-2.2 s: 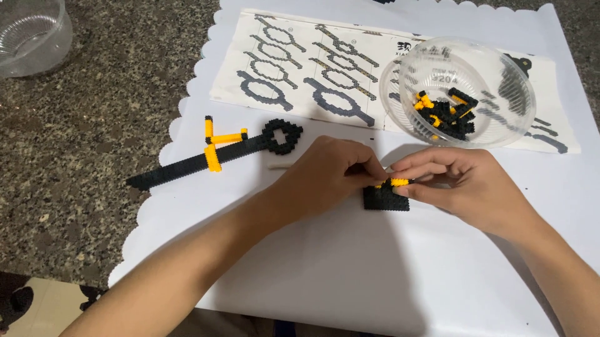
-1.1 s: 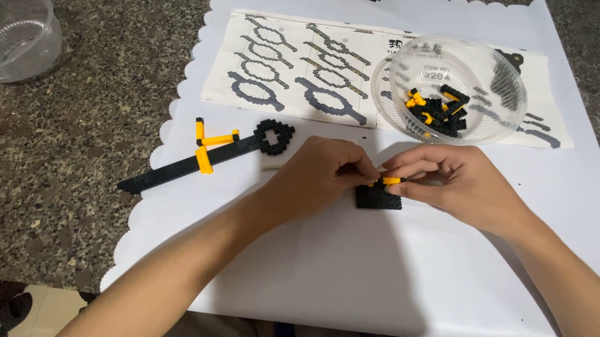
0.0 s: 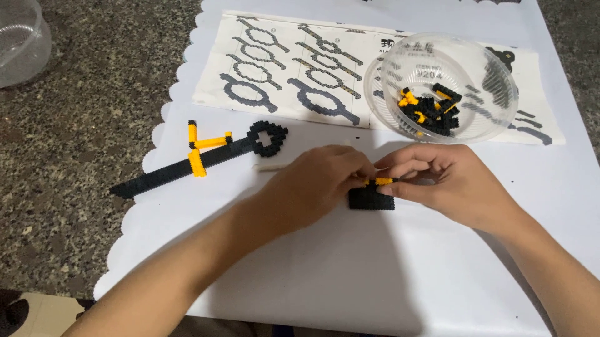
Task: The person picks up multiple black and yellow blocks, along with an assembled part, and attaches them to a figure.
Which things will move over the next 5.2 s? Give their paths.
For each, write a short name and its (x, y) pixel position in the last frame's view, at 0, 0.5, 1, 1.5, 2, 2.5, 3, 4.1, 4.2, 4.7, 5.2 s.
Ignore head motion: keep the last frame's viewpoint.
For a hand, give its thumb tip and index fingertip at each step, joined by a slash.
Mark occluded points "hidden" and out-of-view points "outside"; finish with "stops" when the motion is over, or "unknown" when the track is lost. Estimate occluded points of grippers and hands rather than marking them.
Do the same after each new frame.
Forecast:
black block plate with yellow bricks: (371, 196) (373, 193) (370, 196) (371, 197) (388, 203) (373, 187) (366, 177) (368, 180) (368, 184) (381, 188) (383, 189)
clear plastic bowl of blocks: (448, 89) (448, 89) (448, 89) (448, 89) (448, 89) (448, 89) (448, 89) (448, 89) (448, 89) (451, 77) (450, 113)
small translucent white block tool: hidden (360, 150) (381, 164) (383, 163) (349, 165) hidden hidden hidden hidden hidden hidden
left hand: (360, 181)/(367, 177) (347, 150)/(351, 153) (362, 171)/(359, 179) (372, 172)/(376, 166) (338, 158)/(347, 157) (367, 173)/(377, 168) (361, 162)/(374, 158) (360, 164)/(376, 156) (359, 168)/(371, 163) (367, 187)/(368, 187) (360, 172)/(397, 136)
right hand: (386, 189)/(383, 177) (386, 187)/(378, 171) (385, 187)/(384, 172) (385, 188)/(385, 175) (389, 178)/(377, 155) (398, 158)/(378, 167) (384, 191)/(373, 164) (394, 193)/(384, 158) (410, 173)/(399, 147) (440, 124)/(433, 123) (420, 154)/(419, 170)

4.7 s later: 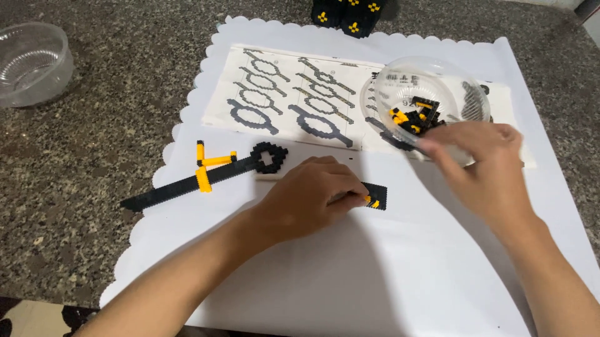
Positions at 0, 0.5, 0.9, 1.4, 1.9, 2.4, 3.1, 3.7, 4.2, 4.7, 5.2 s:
clear plastic bowl of blocks: (431, 107) (431, 136) (425, 132) (433, 134) (416, 131) stops
yellow block stick: hidden hidden hidden hidden (407, 178) (389, 192) (402, 175) (414, 190) (395, 188) (396, 181) (392, 178)
left hand: (361, 200)/(362, 201) (355, 187)/(387, 155) (322, 196)/(388, 173) (324, 204)/(392, 182) (378, 187)/(389, 155) (375, 181)/(389, 169) (369, 177)/(379, 172) (385, 187)/(400, 185) (385, 193)/(398, 175) (374, 178)/(384, 167) (374, 184)/(378, 166)
right hand: (424, 146)/(418, 145) (408, 171)/(407, 185) (405, 169)/(405, 141) (417, 167)/(403, 166) (414, 180)/(421, 144) (394, 194)/(404, 157) (407, 180)/(399, 172) (392, 196)/(387, 195) (402, 190)/(398, 209) (423, 166)/(413, 165) (402, 189)/(398, 168)

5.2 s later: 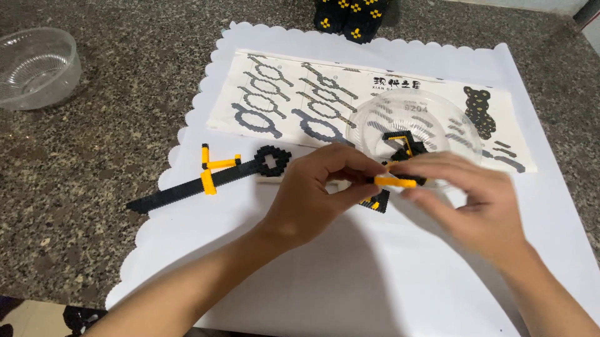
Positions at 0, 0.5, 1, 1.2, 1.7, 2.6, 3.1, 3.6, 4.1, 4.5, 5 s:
yellow block stick: (395, 182) (401, 186) (401, 194) (403, 192) (405, 194) (410, 194) (413, 192) (400, 184) (396, 190) (402, 195) (406, 192)
left hand: (376, 188)/(381, 170) (379, 195)/(384, 175) (381, 202)/(387, 180) (376, 194)/(384, 178) (378, 195)/(386, 187) (387, 197)/(396, 184) (388, 194)/(395, 183) (376, 184)/(386, 171) (383, 190)/(391, 179) (382, 192)/(389, 181) (378, 189)/(385, 179)
right hand: (405, 193)/(400, 172) (402, 197)/(402, 187) (409, 202)/(409, 198) (412, 204)/(402, 186) (413, 206)/(404, 191) (400, 203)/(390, 175) (405, 203)/(400, 174) (416, 175)/(406, 167) (412, 200)/(399, 178) (417, 200)/(405, 171) (422, 196)/(413, 164)

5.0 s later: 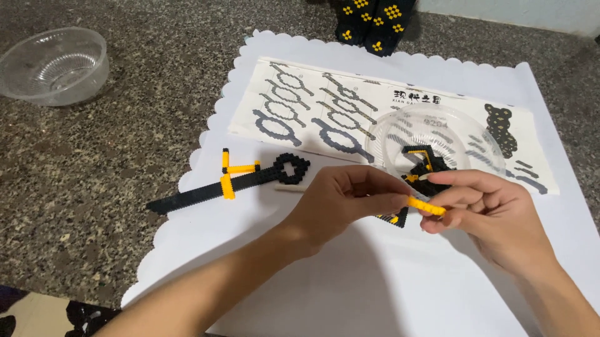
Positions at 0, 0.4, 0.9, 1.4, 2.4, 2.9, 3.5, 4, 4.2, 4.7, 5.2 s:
black block plate with yellow bricks: (395, 217) (395, 217) (395, 217) (395, 217) (378, 207) (376, 207) (373, 209) (374, 210) (375, 210) (376, 214) (377, 214)
clear plastic bowl of blocks: (440, 152) (440, 152) (440, 152) (440, 152) (440, 152) (440, 152) (440, 152) (440, 152) (440, 152) (439, 143) (448, 140)
yellow block stick: (426, 206) (423, 205) (418, 215) (335, 218) hidden hidden hidden hidden hidden hidden hidden
tiny yellow block: hidden hidden hidden hidden (388, 223) (388, 218) (376, 218) (401, 260) (391, 248) (396, 236) (400, 224)
left hand: (401, 202)/(407, 192) (402, 203)/(415, 197) (404, 218)/(408, 205) (358, 235)/(357, 224) (361, 217)/(360, 212) (358, 217)/(359, 212) (363, 217)/(359, 211) (361, 218)/(360, 211) (361, 219)/(360, 211) (367, 223)/(365, 216) (365, 224)/(363, 217)
right hand: (441, 211)/(432, 178) (440, 211)/(436, 189) (425, 220)/(422, 205) (416, 219)/(414, 231) (401, 233)/(393, 216) (395, 224)/(388, 217) (387, 219)/(384, 217) (401, 277)/(400, 252) (397, 252)/(392, 253) (391, 230)/(398, 218) (422, 214)/(412, 200)

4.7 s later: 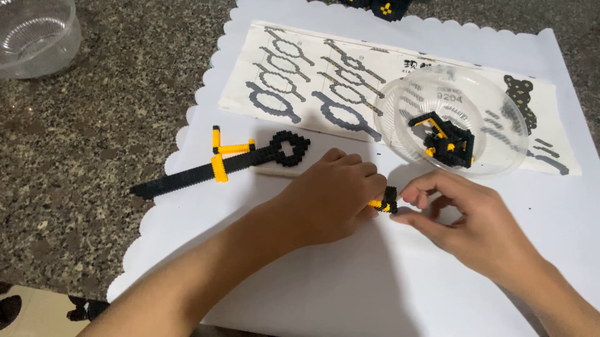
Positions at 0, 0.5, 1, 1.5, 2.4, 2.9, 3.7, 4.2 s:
clear plastic bowl of blocks: (458, 121) (467, 117) stops
tiny yellow block: (403, 223) (408, 211) (413, 198) (400, 200) (391, 206) (390, 204) (397, 198) (406, 197)
left hand: (372, 209)/(370, 201) (370, 209)/(367, 202) (371, 210)/(369, 202) (371, 211)/(369, 202) (370, 209)/(371, 201) (369, 207)/(369, 201) (383, 206)/(387, 191) (404, 193)/(402, 193)
right hand: (399, 217)/(406, 204) (433, 200)/(422, 184) (413, 209)/(411, 199) (405, 207)/(408, 198) (402, 208)/(402, 212) (408, 209)/(406, 217) (407, 203)/(420, 205) (415, 200)/(438, 197)

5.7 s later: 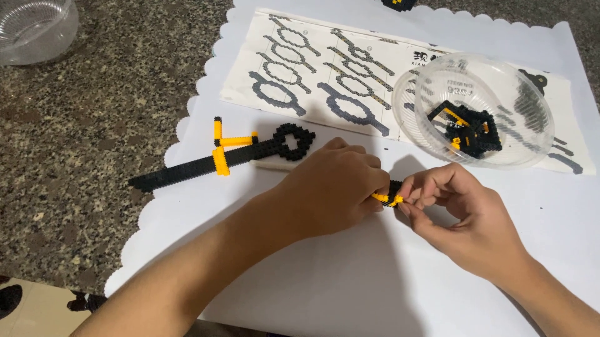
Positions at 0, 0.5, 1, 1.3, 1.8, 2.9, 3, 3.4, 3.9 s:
small translucent white block tool: hidden hidden hidden (350, 176) (406, 182) (420, 193) (427, 191) (417, 195) hidden
left hand: (378, 204)/(367, 199) (376, 201)/(369, 199) (374, 200)/(359, 204) (346, 172)/(341, 162) (387, 182)/(383, 191) (404, 194)/(387, 199) (413, 195)/(398, 204) (396, 196)/(387, 196) (375, 152)/(364, 146)
right hand: (404, 212)/(424, 202) (403, 212)/(424, 203) (402, 213)/(413, 203) (401, 212)/(413, 205) (398, 212)/(413, 200) (397, 209)/(427, 198) (396, 208)/(412, 190) (395, 208)/(406, 193) (404, 209)/(402, 187)

